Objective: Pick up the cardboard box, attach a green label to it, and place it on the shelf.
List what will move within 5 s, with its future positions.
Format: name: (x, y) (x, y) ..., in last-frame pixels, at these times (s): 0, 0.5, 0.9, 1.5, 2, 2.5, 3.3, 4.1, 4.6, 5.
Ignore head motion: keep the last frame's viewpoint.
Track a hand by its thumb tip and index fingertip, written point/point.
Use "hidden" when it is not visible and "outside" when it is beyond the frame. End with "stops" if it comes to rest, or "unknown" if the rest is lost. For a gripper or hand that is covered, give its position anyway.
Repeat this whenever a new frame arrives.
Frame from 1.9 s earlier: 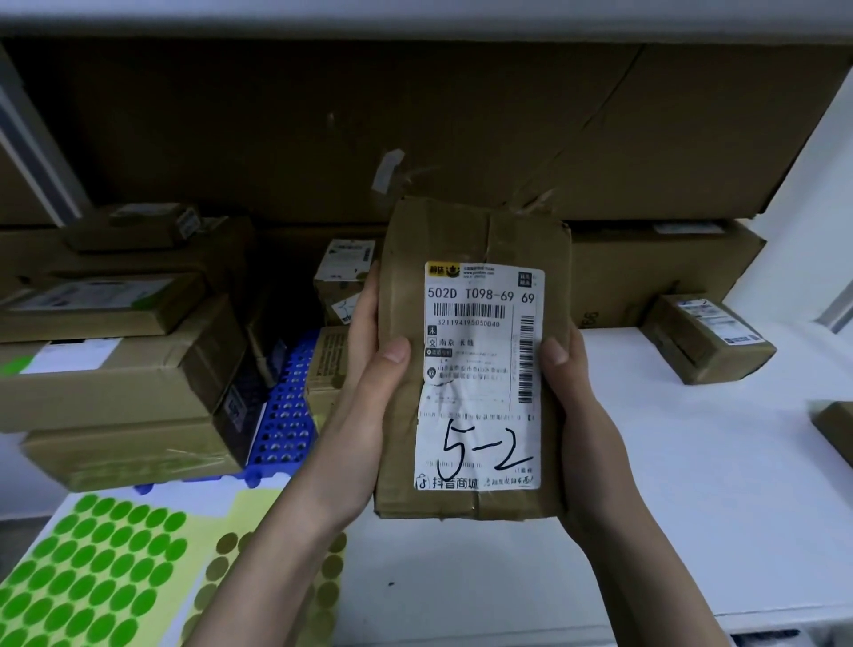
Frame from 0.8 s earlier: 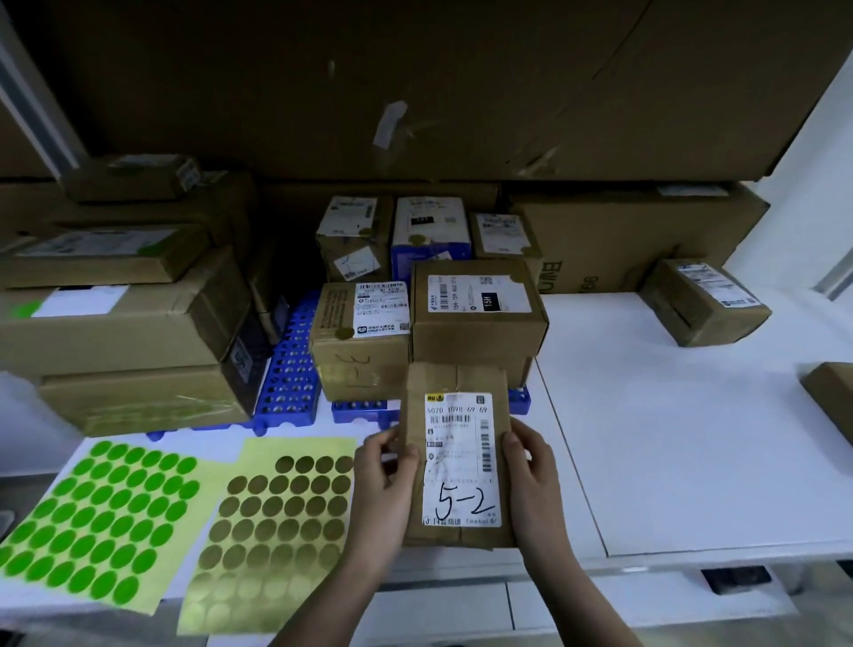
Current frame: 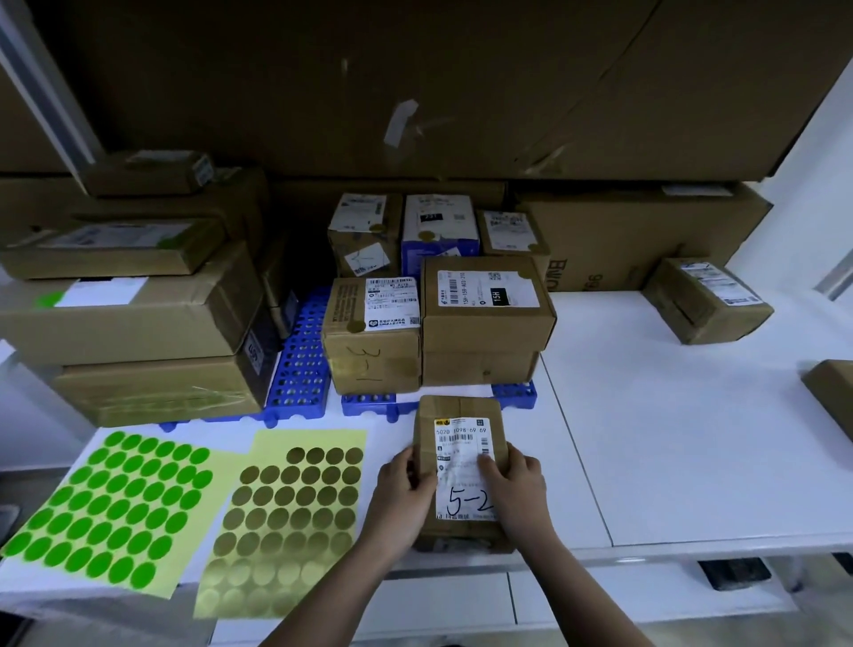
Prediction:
sheet of green round stickers: (117, 514) (117, 514) (117, 514) (109, 511) (120, 510) (121, 510) (154, 507) (158, 516) stops
left hand: (436, 466)/(441, 444) (390, 450)/(388, 427) (244, 458)/(259, 444) (198, 497)/(187, 455) (185, 481)/(178, 438) (186, 456)/(202, 404) (194, 423)/(215, 416) (206, 426)/(228, 421) (201, 429)/(224, 421) (192, 446)/(214, 417)
right hand: (482, 454)/(491, 445) (491, 418)/(500, 397) (275, 442)/(265, 440) (204, 481)/(240, 418) (203, 464)/(225, 439) (225, 452)/(186, 447) (234, 436)/(218, 432) (183, 504)/(188, 483) (179, 497)/(181, 494) (187, 499)/(179, 496)

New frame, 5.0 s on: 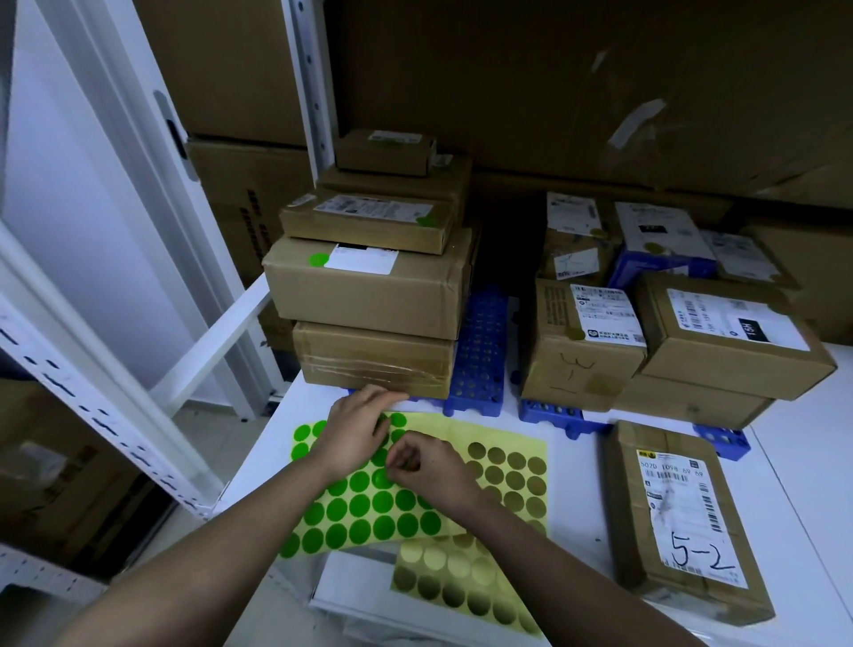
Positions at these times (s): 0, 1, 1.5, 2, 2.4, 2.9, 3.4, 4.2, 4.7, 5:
sheet of green round stickers: (369, 484) (371, 485) (371, 486) (363, 480) (338, 471) (331, 470) (319, 464) stops
green round sticker: hidden hidden hidden (413, 436) (409, 438) (421, 437) (559, 445) (746, 554) (741, 581) (736, 583)
left hand: (385, 419)/(405, 395) (381, 474)/(383, 438) (381, 474)/(383, 437) (384, 479)/(383, 429) (382, 460)/(378, 410) (399, 455)/(377, 411) (544, 449)/(546, 453) (736, 547)/(717, 547) (712, 565)/(711, 564) (718, 572)/(706, 563)
right hand: (386, 471)/(383, 466) (389, 476)/(386, 472) (389, 476)/(386, 470) (412, 430)/(414, 427) (412, 434)/(413, 432) (425, 437)/(427, 432) (559, 454)/(564, 438) (741, 554)/(748, 556) (747, 580)/(727, 580) (736, 581)/(742, 581)

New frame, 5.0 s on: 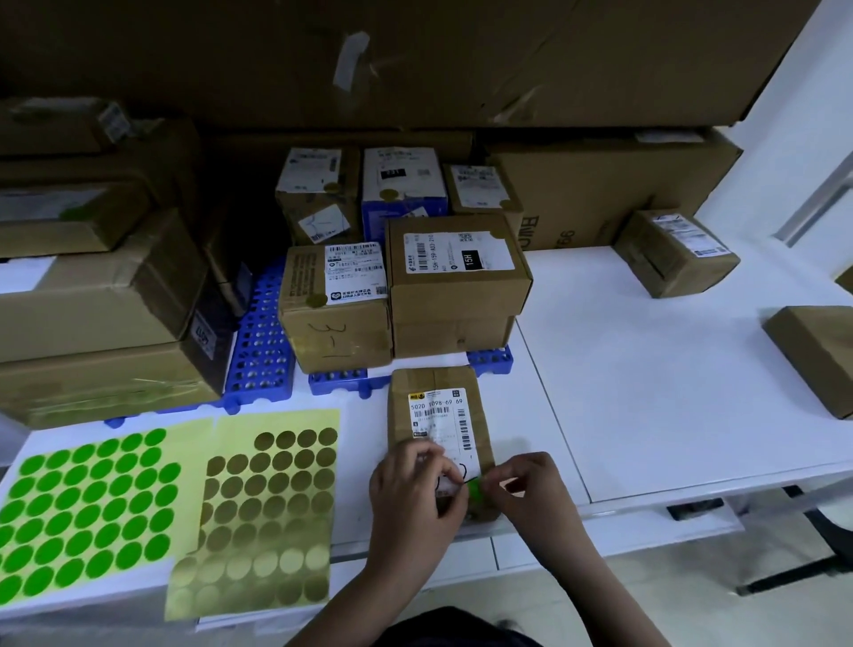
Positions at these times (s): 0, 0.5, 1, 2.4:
cardboard box marked 5-2: (440, 440) (440, 440) (446, 443) (232, 438)
green round sticker: (475, 491) (478, 491) (478, 491) (282, 484)
left hand: (459, 487)/(453, 482) (465, 477)/(450, 473) (414, 454)/(400, 424) (217, 496)/(154, 430)
right hand: (482, 486)/(481, 487) (481, 473)/(492, 442) (503, 454)/(485, 448) (290, 461)/(270, 442)

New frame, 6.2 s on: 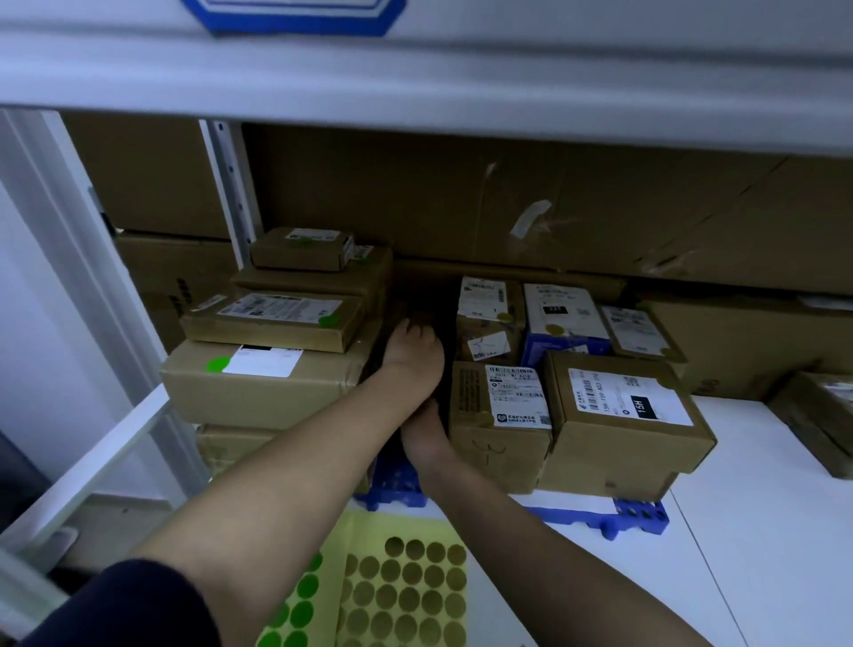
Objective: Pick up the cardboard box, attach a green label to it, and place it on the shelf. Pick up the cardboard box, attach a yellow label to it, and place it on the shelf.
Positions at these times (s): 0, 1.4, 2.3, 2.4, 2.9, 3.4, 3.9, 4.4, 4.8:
cardboard box with white shipping label: hidden outside outside outside outside (693, 416) (659, 470) (625, 596) (596, 627)
left hand: (430, 357)/(434, 325) outside outside outside outside/(822, 388) (654, 388)/(619, 361) (598, 422)/(593, 399) (564, 538)/(562, 530) (546, 578)/(546, 567)
right hand: (395, 405)/(395, 397) outside outside outside outside/(844, 427) (769, 433)/(694, 417) (717, 450)/(686, 423) (672, 559)/(661, 547) (631, 587)/(606, 583)

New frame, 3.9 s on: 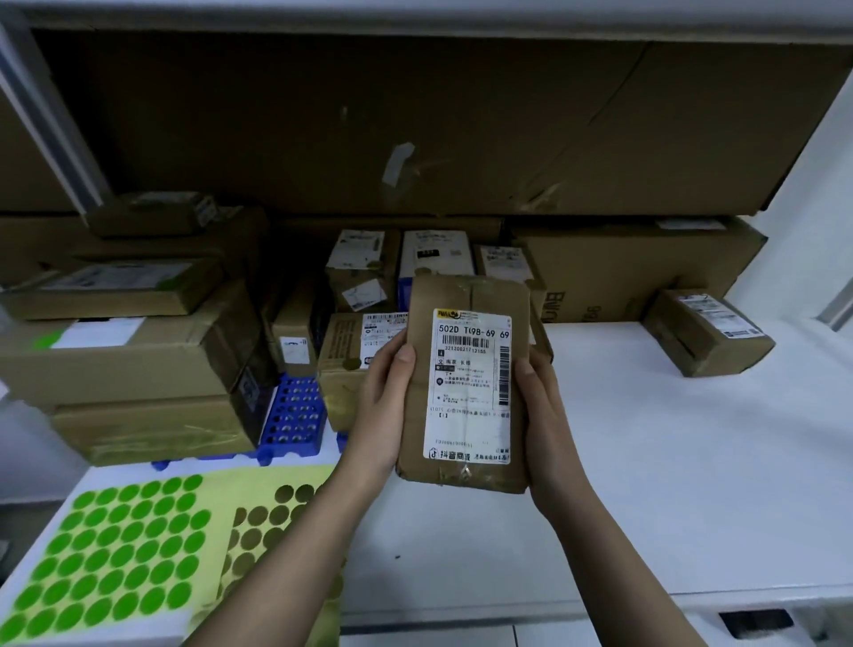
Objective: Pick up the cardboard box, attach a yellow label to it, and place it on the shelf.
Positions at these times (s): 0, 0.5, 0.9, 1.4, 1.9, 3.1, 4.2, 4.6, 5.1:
cardboard box with white shipping label: (467, 383) (453, 497) (446, 529) (435, 527) stops
sheet of gold-yellow round stickers: (273, 547) (273, 547) (273, 547) (273, 547) (273, 547) (270, 572) (262, 544) (264, 544) (286, 553)
gold-yellow round sticker: hidden hidden hidden hidden hidden hidden (285, 462) (285, 465) (291, 489)
left hand: (411, 348)/(418, 329) (402, 457)/(405, 451) (405, 496)/(411, 487) (382, 508)/(386, 486) (276, 525)/(278, 491) (276, 499)/(248, 448) (278, 468)/(282, 449) (274, 459)/(280, 456) (271, 470)/(264, 466)
right hand: (515, 359)/(503, 341) (497, 460)/(496, 452) (474, 489)/(466, 492) (472, 488)/(495, 466) (300, 492)/(293, 477) (293, 495)/(303, 461) (285, 455)/(296, 445) (291, 455)/(298, 456) (298, 484)/(298, 480)

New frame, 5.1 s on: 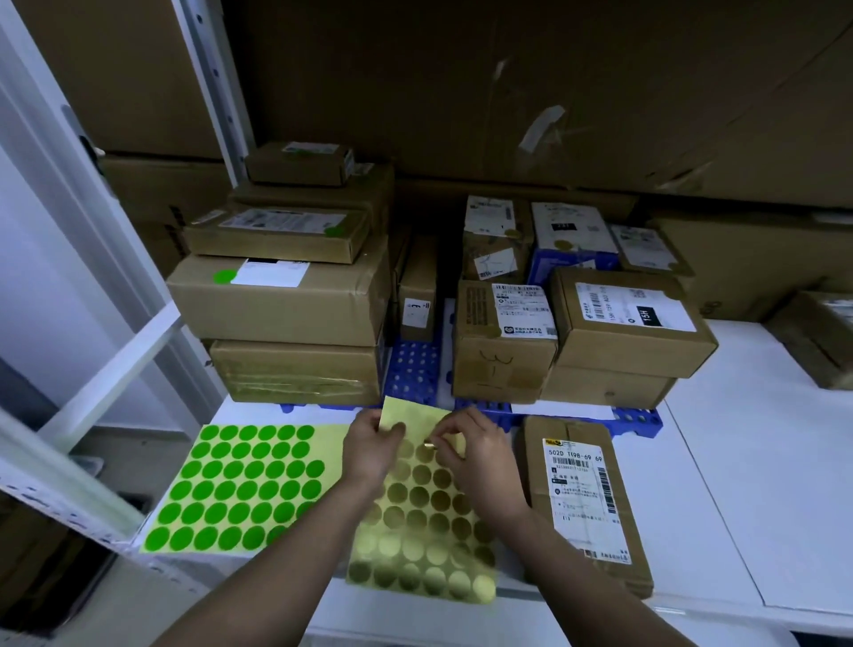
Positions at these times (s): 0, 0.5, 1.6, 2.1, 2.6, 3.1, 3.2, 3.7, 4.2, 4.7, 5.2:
cardboard box with white shipping label: (584, 503) (584, 503) (584, 503) (584, 503) (589, 509) (600, 450) (596, 416) (643, 285) (661, 273) (656, 286) (675, 283)
gold-yellow round sticker: (431, 444) (558, 517) (552, 551) (560, 555) (560, 555) (559, 508) (554, 468) hidden hidden hidden hidden
left hand: (401, 424)/(393, 419) (422, 453)/(406, 417) (556, 563)/(553, 529) (558, 554)/(552, 533) (568, 492)/(571, 462) (549, 455)/(535, 402) (543, 415)/(530, 366) (599, 268)/(543, 260) (606, 266)/(547, 270) (593, 298)/(556, 287) outside
right hand: (434, 441)/(436, 437) (557, 516)/(557, 522) (556, 546)/(563, 528) (590, 529)/(584, 508) (620, 491)/(599, 492) (635, 455)/(639, 414) (630, 421)/(634, 388) (753, 267)/(726, 273) (732, 270)/(723, 256) (723, 276)/(731, 270) outside

